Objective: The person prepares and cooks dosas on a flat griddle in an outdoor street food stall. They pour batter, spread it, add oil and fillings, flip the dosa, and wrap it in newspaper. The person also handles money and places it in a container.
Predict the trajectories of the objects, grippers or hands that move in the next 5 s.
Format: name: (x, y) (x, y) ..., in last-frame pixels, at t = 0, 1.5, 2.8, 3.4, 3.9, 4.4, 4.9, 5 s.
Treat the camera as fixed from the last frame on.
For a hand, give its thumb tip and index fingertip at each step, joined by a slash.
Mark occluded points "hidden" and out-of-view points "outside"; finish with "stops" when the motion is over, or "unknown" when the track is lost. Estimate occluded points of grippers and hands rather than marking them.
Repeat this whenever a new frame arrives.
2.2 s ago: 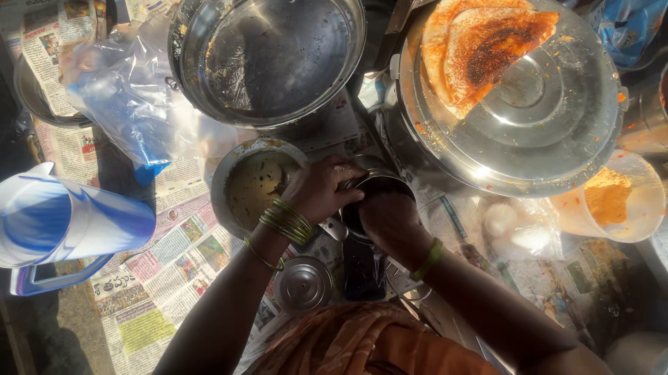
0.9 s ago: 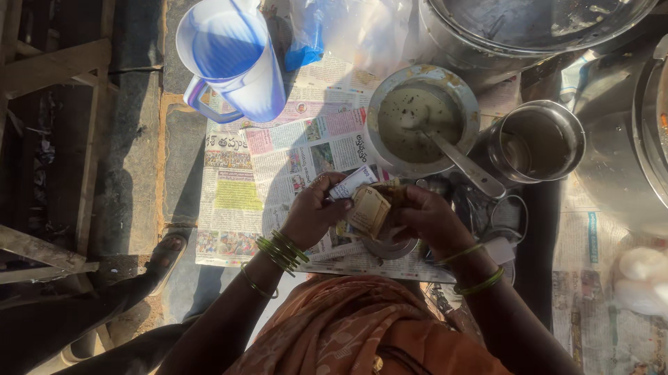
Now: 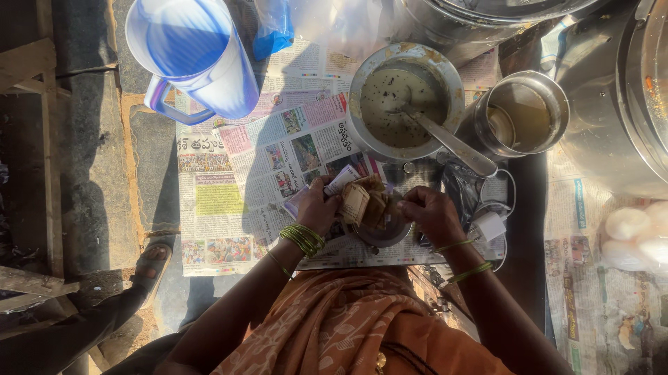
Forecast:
small steel canister: (523, 116) (523, 116) (523, 116) (523, 116) (497, 145) (499, 138) (492, 144) (494, 146)
folded yellow-green banknote: hidden hidden (385, 198) (224, 161) (235, 144) stops
left hand: (340, 198)/(334, 183) (357, 202)/(344, 173) (385, 199)/(387, 172) (250, 168)/(228, 151) (487, 133)/(499, 102) (496, 116)/(483, 103) (497, 120)/(478, 112) (504, 123)/(491, 114)
right hand: (400, 204)/(402, 207) (390, 199)/(392, 187) (400, 206)/(398, 212) (500, 151)/(513, 133) (463, 190)/(459, 178) (423, 132)/(420, 127) (416, 148)/(412, 124) (423, 114)/(414, 119)

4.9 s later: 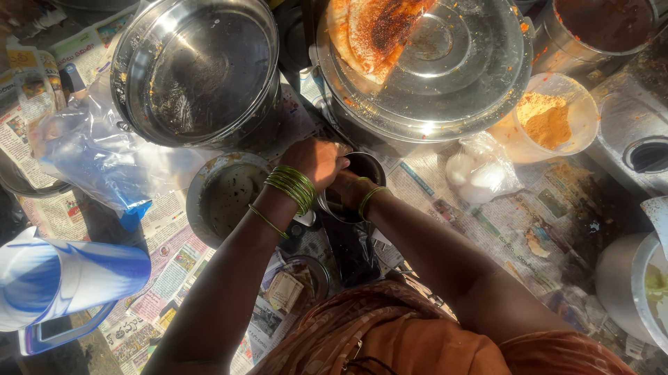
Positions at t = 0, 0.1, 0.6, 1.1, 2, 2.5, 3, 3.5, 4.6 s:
small steel canister: (353, 185) (354, 187) (334, 189) (330, 182) (330, 182) (330, 182) (355, 172) (324, 182) (324, 182)
bundle of folded banknotes: (284, 290) (284, 290) (284, 290) (284, 290) (299, 289) (365, 190) (342, 188) (319, 186) (319, 186)
folded purple banknote: hidden hidden hidden hidden hidden (290, 257) (354, 161) hidden hidden
folded green banknote: hidden hidden hidden hidden hidden (301, 301) (301, 301) (306, 314) hidden
left hand: (348, 161)/(334, 161) (352, 161)/(343, 157) (328, 158)/(329, 146) (231, 275)/(227, 272) (291, 288)/(285, 275) (292, 287)/(285, 282) (341, 161)/(336, 146) (318, 296)/(303, 291) (315, 265)/(310, 251)
right hand: (338, 195)/(320, 182) (322, 168)/(320, 176) (340, 151)/(314, 166) (327, 154)/(329, 153) (317, 289)/(315, 268) (363, 197)/(381, 194) (364, 190)/(372, 184) (332, 223)/(334, 220) (316, 232)/(317, 225)

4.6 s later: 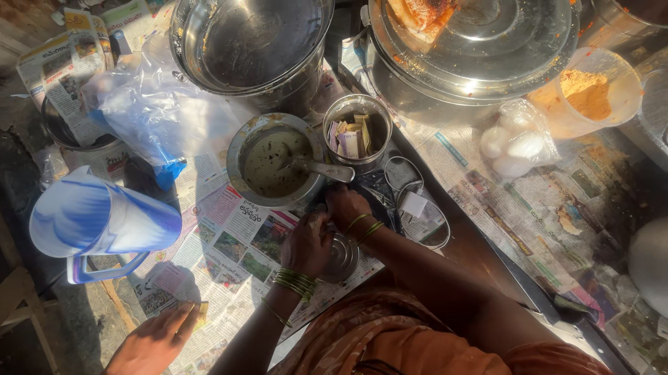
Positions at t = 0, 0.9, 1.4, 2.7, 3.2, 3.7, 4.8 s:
small round steel lid: (336, 257) (336, 257) (336, 257) (343, 257) (340, 265) (391, 118) (309, 136)
left hand: (333, 227)/(329, 213) (310, 215)/(314, 218) (323, 214)/(325, 210) (348, 146)/(340, 114) (317, 290)/(293, 258) (325, 279)/(318, 245) (632, 151)/(661, 129)
right hand: (333, 206)/(333, 200) (343, 212)/(346, 204) (340, 220)/(349, 211) (362, 249)/(356, 228) (357, 286)/(350, 280) (422, 118)/(427, 102) outside

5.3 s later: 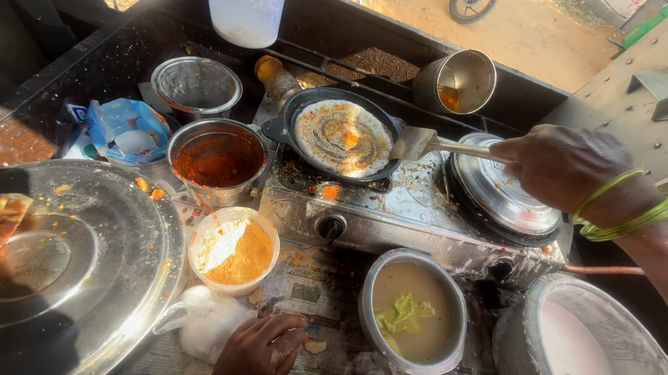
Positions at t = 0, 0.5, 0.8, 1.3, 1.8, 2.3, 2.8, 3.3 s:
long steel spatula: (449, 147) (451, 141) (460, 129) (448, 165) (418, 180) (422, 172) (398, 197) (398, 197)
round spiced dosa: (342, 138) (342, 138) (342, 138) (356, 139) (368, 131) (358, 139) (329, 167) (329, 167)
left hand: (299, 348)/(299, 335) (319, 328)/(320, 315) (315, 331)/(315, 318) (318, 220)/(318, 184) (339, 162)/(335, 127) (304, 174)/(298, 136) (190, 239)/(173, 212) (208, 257)/(181, 228)
right hand: (510, 168)/(496, 155) (523, 166)/(514, 154) (531, 160)/(524, 147) (518, 183)/(508, 171) (443, 219)/(433, 201) (432, 198)/(426, 181) (241, 201)/(233, 203) (272, 254)/(268, 252)

